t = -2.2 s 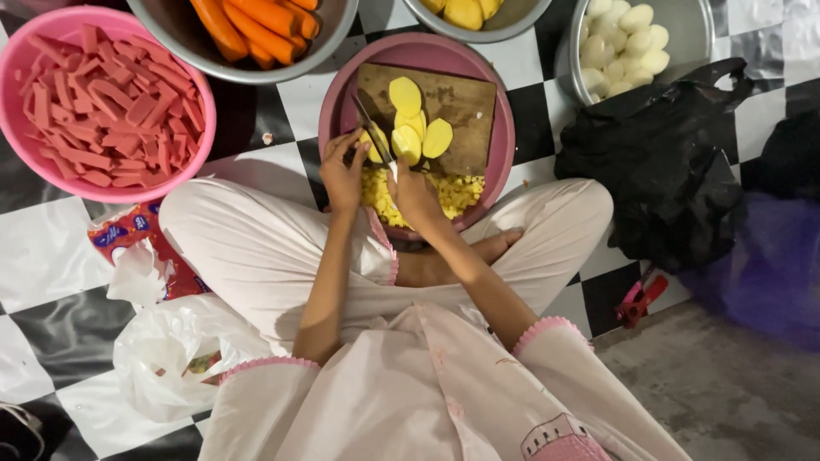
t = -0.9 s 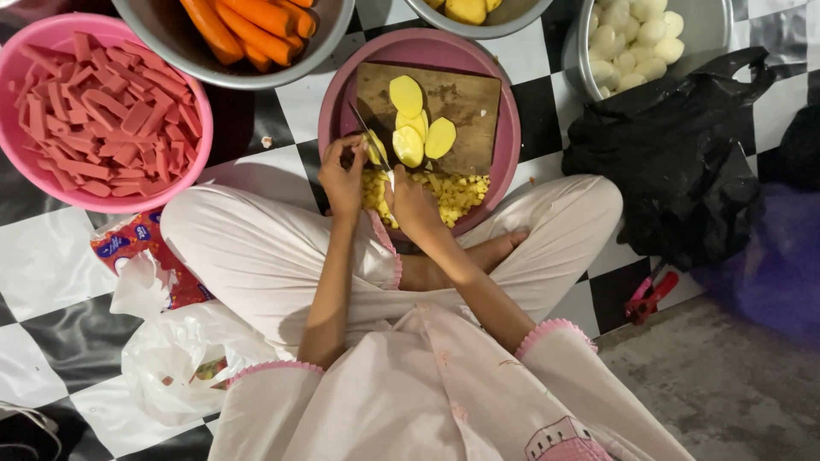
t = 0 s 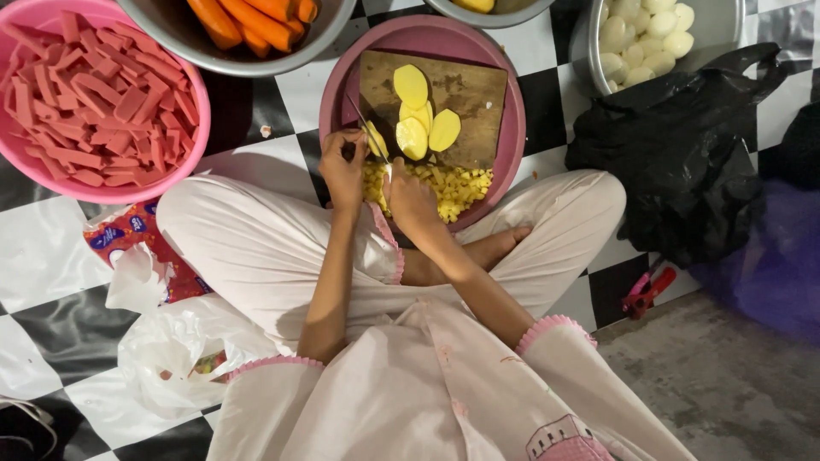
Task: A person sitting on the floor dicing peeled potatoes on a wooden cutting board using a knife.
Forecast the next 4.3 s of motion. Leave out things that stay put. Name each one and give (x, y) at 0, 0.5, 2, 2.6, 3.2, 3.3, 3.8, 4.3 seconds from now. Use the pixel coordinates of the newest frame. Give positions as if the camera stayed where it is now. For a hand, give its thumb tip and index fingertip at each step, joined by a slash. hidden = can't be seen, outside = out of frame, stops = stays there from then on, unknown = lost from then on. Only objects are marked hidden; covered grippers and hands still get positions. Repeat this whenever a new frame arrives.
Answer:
knife with white handle: (377, 143) (379, 146) (378, 153) (441, 142) (434, 150) (429, 151) (420, 155) (407, 169)
left hand: (360, 135)/(360, 136) (363, 138)/(360, 139) (361, 151)/(373, 133) (396, 148)/(374, 123) (394, 147)/(375, 126) (394, 144)/(368, 125) (391, 147)/(384, 122) (383, 146)/(371, 125)
right hand: (384, 181)/(395, 165) (384, 181)/(394, 169) (380, 188)/(396, 168) (434, 179)/(451, 166) (431, 186)/(444, 173) (429, 186)/(442, 172) (423, 195)/(436, 178) (407, 205)/(422, 190)

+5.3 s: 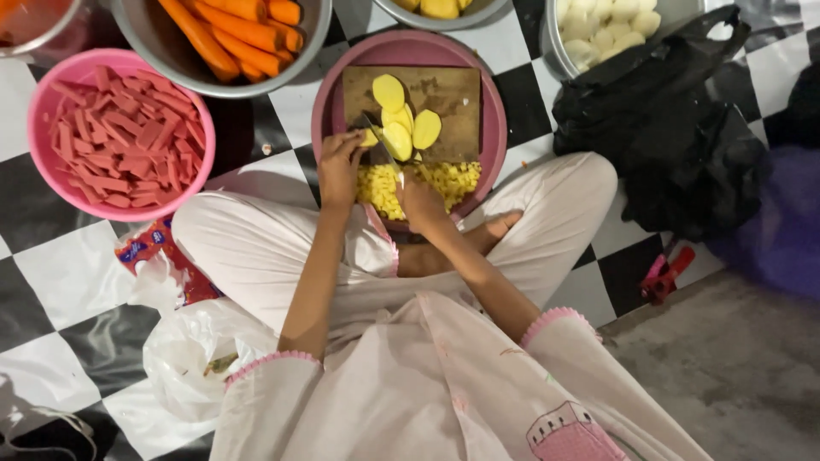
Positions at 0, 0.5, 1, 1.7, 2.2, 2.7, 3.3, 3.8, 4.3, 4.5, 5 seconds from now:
knife with white handle: (387, 152) (388, 164) (377, 149) (381, 162) (381, 163) (383, 157) (376, 170) (375, 165) (382, 175) (381, 173) (398, 169)
small stack of potato slices: (368, 138) (366, 138) (361, 136) (359, 143) (362, 145) (358, 144) (357, 148) (357, 151) hidden hidden hidden
left hand: (370, 149)/(366, 141) (372, 145)/(359, 138) (366, 141)/(360, 141) (368, 149)/(350, 134) (368, 146)/(351, 140) (364, 153)/(352, 138) (357, 151)/(346, 140) (358, 154)/(351, 150) (360, 147)/(352, 148) (357, 147)/(348, 151) (357, 142)/(354, 136)
right hand: (397, 190)/(407, 182) (394, 196)/(406, 180) (384, 183)/(394, 173) (386, 196)/(399, 179) (388, 193)/(400, 182) (387, 192)/(401, 178) (381, 201)/(395, 187) (386, 198)/(396, 188) (389, 207)/(401, 191) (387, 208)/(400, 192) (405, 203)/(417, 190)

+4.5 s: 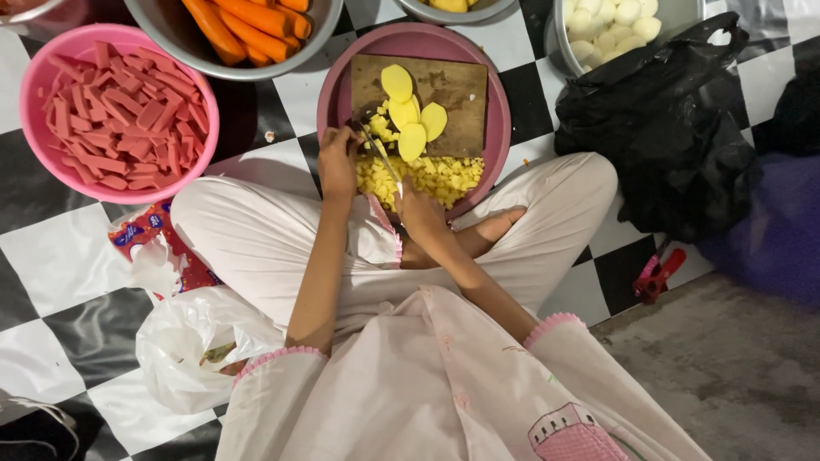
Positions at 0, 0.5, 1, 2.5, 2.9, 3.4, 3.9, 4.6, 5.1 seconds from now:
knife with white handle: (386, 161) (403, 156) (436, 151) (450, 153) (438, 150) (401, 135) (395, 124) (393, 133) (396, 134)
thick stack of potato slices: (409, 129) (409, 129) (409, 129) (402, 101) (376, 113) (375, 120) stops
left hand: (362, 134)/(352, 138) (363, 128)/(360, 122) (403, 146)/(393, 133) (412, 111)/(399, 90) (371, 107)/(356, 94) (364, 124)/(352, 104) (393, 147)/(361, 97) (384, 141)/(354, 106) (377, 131)/(358, 106)
right hand: (390, 196)/(403, 181) (410, 191)/(421, 179) (434, 188)/(443, 179) (448, 180)/(456, 180) (439, 180)/(449, 176) (404, 167)/(415, 152) (399, 160)/(413, 147) (394, 167)/(408, 157) (399, 170)/(411, 157)

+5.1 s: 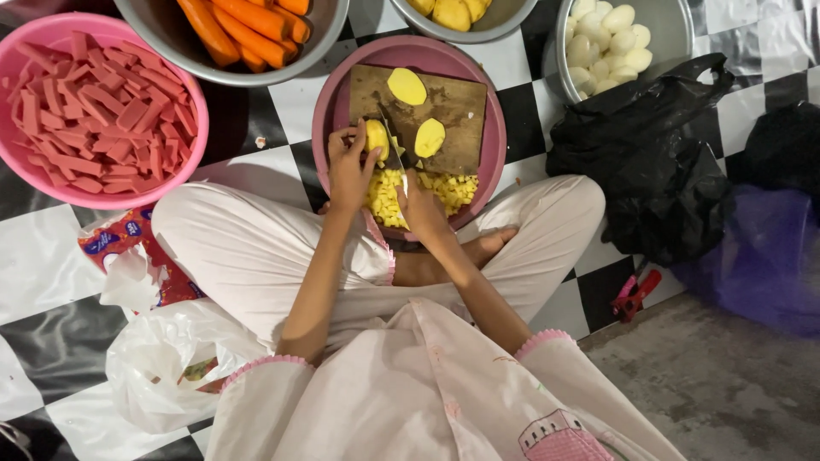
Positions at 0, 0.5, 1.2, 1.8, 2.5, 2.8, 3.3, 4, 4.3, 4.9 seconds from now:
knife with white handle: (395, 150) (393, 147) (389, 146) (391, 152) (388, 145) (382, 149) (379, 153) (387, 148) (436, 133) (434, 157)
thick stack of potato slices: (377, 138) (373, 137) (374, 135) (374, 137) (374, 135) (369, 137) (373, 136) (376, 137) (387, 124) (385, 131)
left hand: (376, 145)/(358, 119) (374, 143)/(356, 115) (375, 145)/(360, 120) (376, 145)/(359, 121) (375, 144)/(357, 119) (371, 141)/(356, 120) (371, 140)/(360, 126) (373, 140)/(360, 125) (410, 128)/(363, 120) (387, 148)/(378, 113)
right hand: (397, 187)/(408, 173) (396, 182)/(408, 169) (395, 184)/(406, 170) (394, 187)/(405, 175) (393, 181)/(404, 167) (386, 185)/(398, 172) (388, 187)/(400, 174) (393, 184)/(402, 170) (430, 175)/(443, 161) (437, 192)/(447, 179)

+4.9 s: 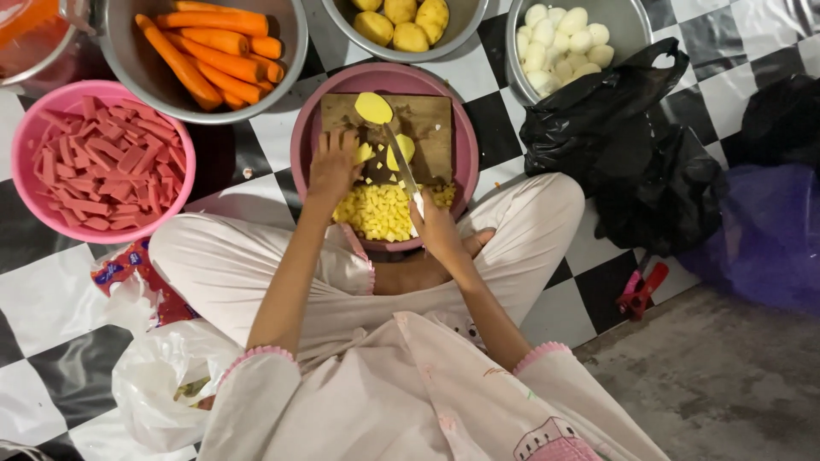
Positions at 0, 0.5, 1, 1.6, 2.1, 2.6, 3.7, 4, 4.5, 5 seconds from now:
knife with white handle: (404, 169) (382, 172) (369, 156) (372, 168) (371, 159) (367, 169) (359, 171) (363, 170) (357, 178) (359, 177)
thick stack of potato slices: (360, 151) (357, 150) (359, 150) (358, 154) (353, 154) (351, 154) (344, 157) (343, 157) stops
left hand: (364, 166)/(351, 135) (373, 161)/(341, 136) (374, 164)/(345, 136) (374, 169)/(347, 139) (372, 168)/(344, 140) (358, 165)/(342, 142) (333, 152)/(333, 153) (334, 155)/(335, 149) (340, 170)/(329, 150) (341, 172)/(331, 152)
right hand: (408, 201)/(420, 189) (388, 203)/(397, 187) (378, 189)/(388, 179) (381, 199)/(392, 186) (376, 192)/(389, 180) (377, 201)/(387, 194) (369, 201)/(379, 192) (369, 198)/(379, 185) (364, 211)/(376, 198) (364, 201)/(377, 198)

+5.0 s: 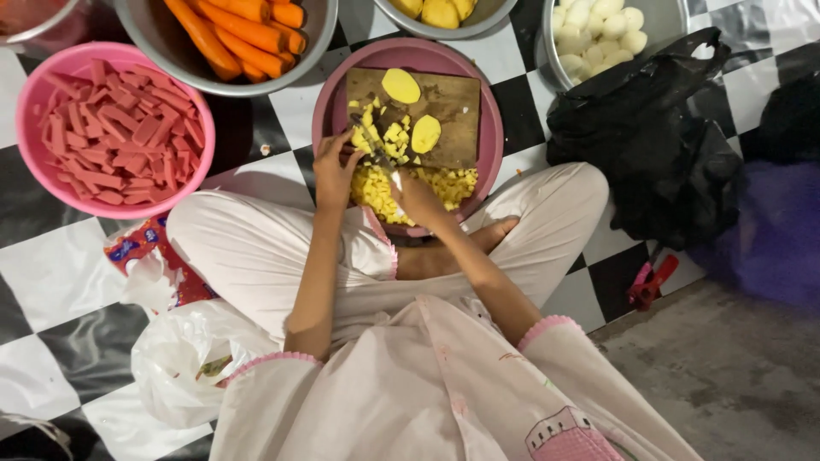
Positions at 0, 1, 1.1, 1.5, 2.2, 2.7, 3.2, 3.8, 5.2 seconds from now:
knife with white handle: (381, 158) (377, 164) (384, 165) (445, 171) (474, 164) (472, 158) (463, 157) (456, 158) (406, 141)
oval potato slice: (425, 134) (425, 134) (425, 134) (425, 134) (434, 139) (440, 139) (407, 105) (410, 116) (374, 129)
oval potato slice: (401, 86) (401, 86) (401, 86) (401, 86) (401, 86) (401, 86) (401, 86) (401, 86) (373, 132)
left hand: (361, 151)/(351, 129) (362, 153)/(351, 135) (361, 150)/(351, 133) (400, 116)/(389, 93) (454, 176)/(447, 159) (439, 158)/(447, 135) (415, 104)/(411, 82) (414, 114)/(418, 87) (385, 149)/(365, 110)
right hand: (387, 183)/(398, 179) (383, 191)/(394, 190) (392, 194)/(404, 189) (446, 209)/(456, 196) (476, 202)/(475, 189) (464, 193)/(473, 185) (457, 193)/(464, 188) (450, 194)/(459, 190) (409, 174)/(418, 161)

